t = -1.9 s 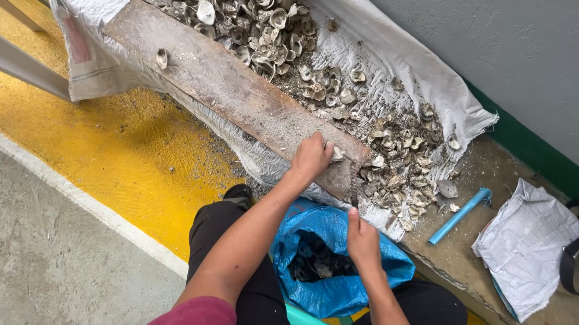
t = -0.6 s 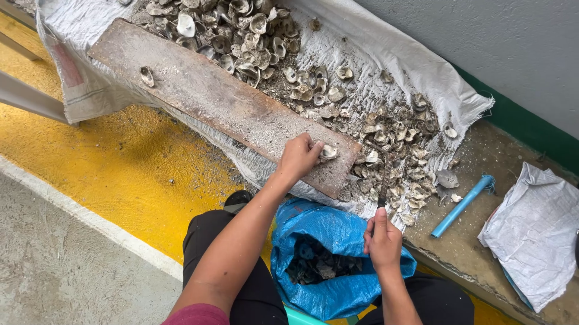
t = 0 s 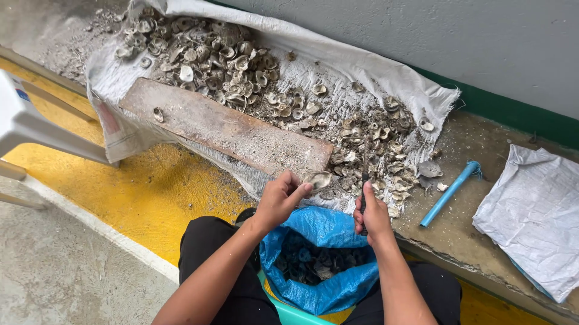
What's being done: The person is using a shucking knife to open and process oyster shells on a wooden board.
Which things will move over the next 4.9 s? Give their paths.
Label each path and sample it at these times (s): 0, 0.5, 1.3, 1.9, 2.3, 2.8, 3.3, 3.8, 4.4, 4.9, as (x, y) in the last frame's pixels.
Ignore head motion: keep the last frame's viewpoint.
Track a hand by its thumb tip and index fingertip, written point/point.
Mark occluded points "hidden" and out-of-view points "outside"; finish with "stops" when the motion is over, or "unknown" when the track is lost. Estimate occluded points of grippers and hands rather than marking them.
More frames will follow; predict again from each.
metal shucking pick with black handle: (365, 173) (378, 171) (378, 167) (378, 166) (374, 167) (357, 171) (344, 178) (334, 179) stops
pale oyster shell: (319, 181) (337, 250) hidden hidden hidden hidden hidden hidden hidden hidden
oval white oyster shell with dark rim: hidden hidden hidden hidden (304, 136) (302, 160) (310, 159) (305, 156) (302, 160) (306, 157)
left hand: (309, 186)/(299, 190) (329, 242)/(317, 245) (300, 146)/(298, 148) (296, 127)/(290, 125) (291, 130)/(293, 125) (312, 170)/(281, 154) (309, 165)/(291, 169) (296, 156)/(295, 158) (294, 154)/(294, 156) (301, 158)/(294, 152)
right hand: (369, 183)/(359, 206) (381, 180)/(369, 203) (380, 180)/(368, 204) (380, 180)/(368, 204) (376, 182)/(365, 206) (360, 185)/(353, 211) (347, 189)/(345, 214) (338, 193)/(339, 218) (332, 198)/(342, 223) (335, 197)/(344, 223)

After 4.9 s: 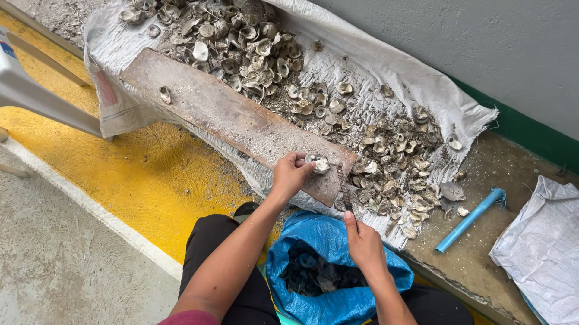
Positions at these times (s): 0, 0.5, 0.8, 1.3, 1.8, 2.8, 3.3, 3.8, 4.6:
metal shucking pick with black handle: (346, 196) (363, 200) (347, 202) (380, 202) (371, 197) (353, 201) (351, 202) (393, 204) (350, 200)
right hand: (347, 213)/(353, 241) (362, 216)/(357, 240) (346, 218)/(349, 236) (372, 219)/(362, 238) (368, 218)/(360, 241) (352, 217)/(357, 245) (350, 219)/(357, 240) (381, 223)/(366, 241) (349, 217)/(356, 241)

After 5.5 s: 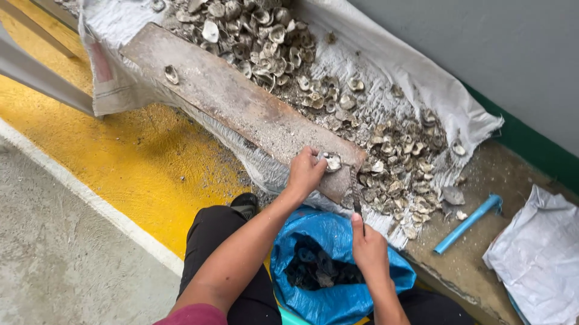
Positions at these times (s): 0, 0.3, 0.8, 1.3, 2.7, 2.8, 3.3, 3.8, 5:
metal shucking pick with black handle: (356, 199) (407, 205) (375, 195) (355, 199) (398, 207) (396, 207) (392, 200) (391, 199) (422, 196)
oval white oyster shell with dark rim: (331, 162) (331, 160) (332, 159) (330, 164) (327, 168) (338, 165) (349, 164) (355, 163) (316, 278)
left hand: (323, 159)/(317, 154) (323, 158)/(318, 154) (323, 156)/(317, 152) (322, 160)/(317, 155) (320, 163)/(315, 161) (329, 162)/(326, 161) (342, 163)/(334, 160) (342, 165)/(336, 162) (337, 144)/(333, 142)
right hand: (356, 215)/(357, 233) (393, 227)/(374, 238) (371, 215)/(366, 237) (355, 216)/(355, 232) (401, 216)/(382, 234) (398, 217)/(380, 236) (394, 212)/(376, 232) (393, 210)/(376, 229) (421, 210)/(401, 230)

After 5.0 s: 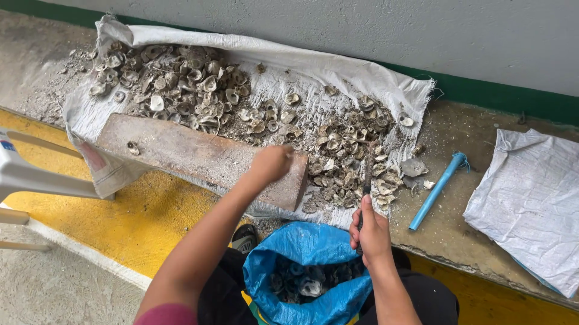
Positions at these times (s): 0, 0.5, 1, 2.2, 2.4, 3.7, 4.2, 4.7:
metal shucking pick with black handle: (367, 182) (366, 180) (364, 182) (337, 190) (321, 199) (308, 196) (311, 194) (312, 191)
left hand: (292, 156)/(292, 155) (297, 150)/(284, 149) (313, 159)/(313, 157) (281, 197)/(272, 190) (283, 188)/(264, 174) (276, 181)/(271, 181) (273, 174)/(271, 180) (272, 178)/(273, 179)
right hand: (368, 197)/(357, 221) (368, 196)/(356, 220) (366, 196)/(354, 222) (341, 200)/(337, 228) (324, 210)/(333, 235) (311, 211)/(322, 235) (313, 211)/(321, 236) (314, 206)/(326, 231)

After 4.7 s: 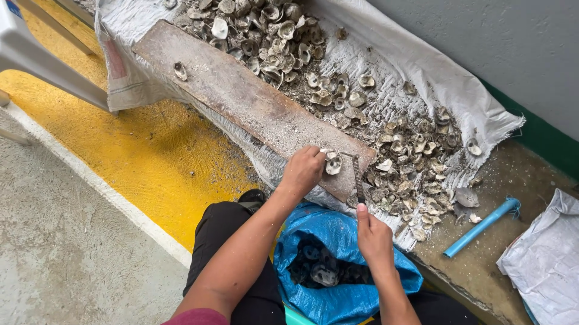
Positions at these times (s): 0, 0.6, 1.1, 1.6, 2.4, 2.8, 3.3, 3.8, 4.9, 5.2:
metal shucking pick with black handle: (359, 188) (361, 193) (361, 193) (356, 194) (349, 191) (384, 199) (363, 192) (351, 190) (428, 198) (450, 197)
small jagged oyster shell: (332, 162) (333, 157) (327, 151) (327, 151) (333, 147) (332, 149) (333, 149) (333, 148) (354, 237) (323, 272)
left hand: (319, 162)/(319, 163) (333, 162)/(327, 151) (323, 153)/(318, 162) (323, 153)/(316, 159) (326, 153)/(318, 160) (326, 151)/(318, 159) (326, 150)/(317, 157) (326, 152)/(319, 157) (345, 230)/(333, 233) (320, 266)/(312, 261)
right hand: (360, 205)/(361, 231) (362, 210)/(359, 239) (361, 210)/(359, 237) (358, 212)/(357, 239) (350, 211)/(352, 232) (378, 222)/(366, 242) (363, 213)/(359, 233) (353, 207)/(357, 232) (428, 210)/(405, 228) (450, 211)/(421, 228)

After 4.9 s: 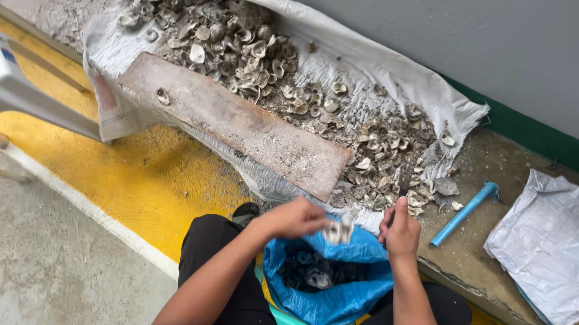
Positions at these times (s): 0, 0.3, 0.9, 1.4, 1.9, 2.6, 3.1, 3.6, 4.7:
metal shucking pick with black handle: (404, 188) (423, 184) (427, 180) (428, 180) (428, 179) (426, 181) (423, 182) (423, 179) (360, 186)
small jagged oyster shell: (337, 231) (316, 271) hidden hidden hidden hidden hidden hidden hidden
small cream oyster shell: hidden hidden hidden hidden hidden hidden hidden (372, 129) (308, 162)
left hand: (328, 225)/(318, 229) (313, 265)/(305, 260) (331, 145)/(329, 142) (354, 134)/(351, 132) (347, 138)/(358, 133) (359, 136)/(363, 129) (361, 148)/(367, 123) (376, 127)/(379, 126) (309, 181)/(300, 175)
right hand: (405, 198)/(386, 218) (423, 197)/(399, 216) (426, 195)/(402, 214) (426, 195)/(402, 216) (428, 194)/(404, 214) (426, 196)/(403, 216) (424, 195)/(401, 215) (424, 193)/(401, 214) (362, 197)/(357, 227)

